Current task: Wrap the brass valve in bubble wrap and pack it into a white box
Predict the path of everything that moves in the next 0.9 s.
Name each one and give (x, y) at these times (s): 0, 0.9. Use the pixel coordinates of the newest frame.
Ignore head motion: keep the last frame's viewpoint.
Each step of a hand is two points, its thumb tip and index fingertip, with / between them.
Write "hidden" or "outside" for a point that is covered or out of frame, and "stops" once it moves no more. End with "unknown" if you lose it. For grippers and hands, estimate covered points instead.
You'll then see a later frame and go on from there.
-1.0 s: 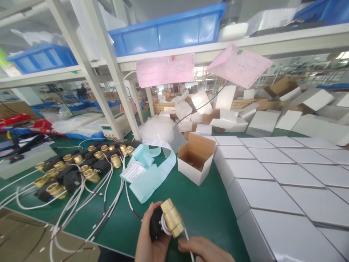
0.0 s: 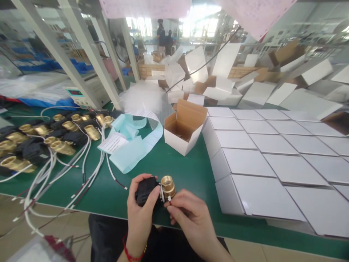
right hand: (167, 207)/(163, 213) (152, 211)/(145, 211)

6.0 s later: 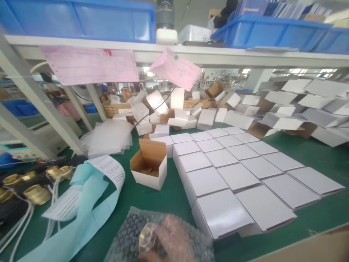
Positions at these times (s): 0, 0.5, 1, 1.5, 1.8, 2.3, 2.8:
brass valve with black actuator and white cable: (144, 239) (137, 239) (139, 242) (140, 248) hidden hidden hidden
bubble wrap sheet: (158, 239) (151, 247) (141, 259) (156, 239) (142, 261) outside outside
small white cardboard box: (149, 166) (149, 166) (149, 166) (149, 166) (149, 166) (149, 168) (140, 203)

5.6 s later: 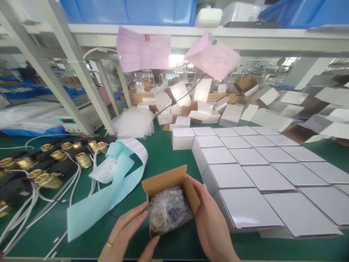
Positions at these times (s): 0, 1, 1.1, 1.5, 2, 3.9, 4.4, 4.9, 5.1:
small white cardboard box: (170, 204) (174, 241) (173, 242) (174, 239) (168, 238) (163, 231) (172, 249) (167, 222) (159, 229)
right hand: (200, 186)/(185, 178) outside/(178, 235) outside/(175, 236) outside/(170, 239) outside/(169, 239) unknown

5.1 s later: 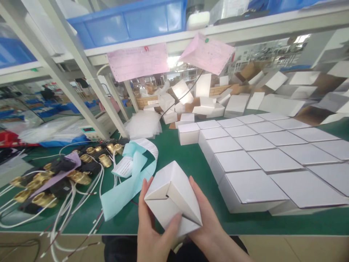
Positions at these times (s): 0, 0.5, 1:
small white cardboard box: (173, 202) (175, 199) (179, 206)
left hand: (174, 208)/(145, 184) (175, 206)/(150, 187) (143, 212)/(139, 196)
right hand: (186, 178)/(165, 182) (193, 176)/(177, 183) (185, 220)/(182, 206)

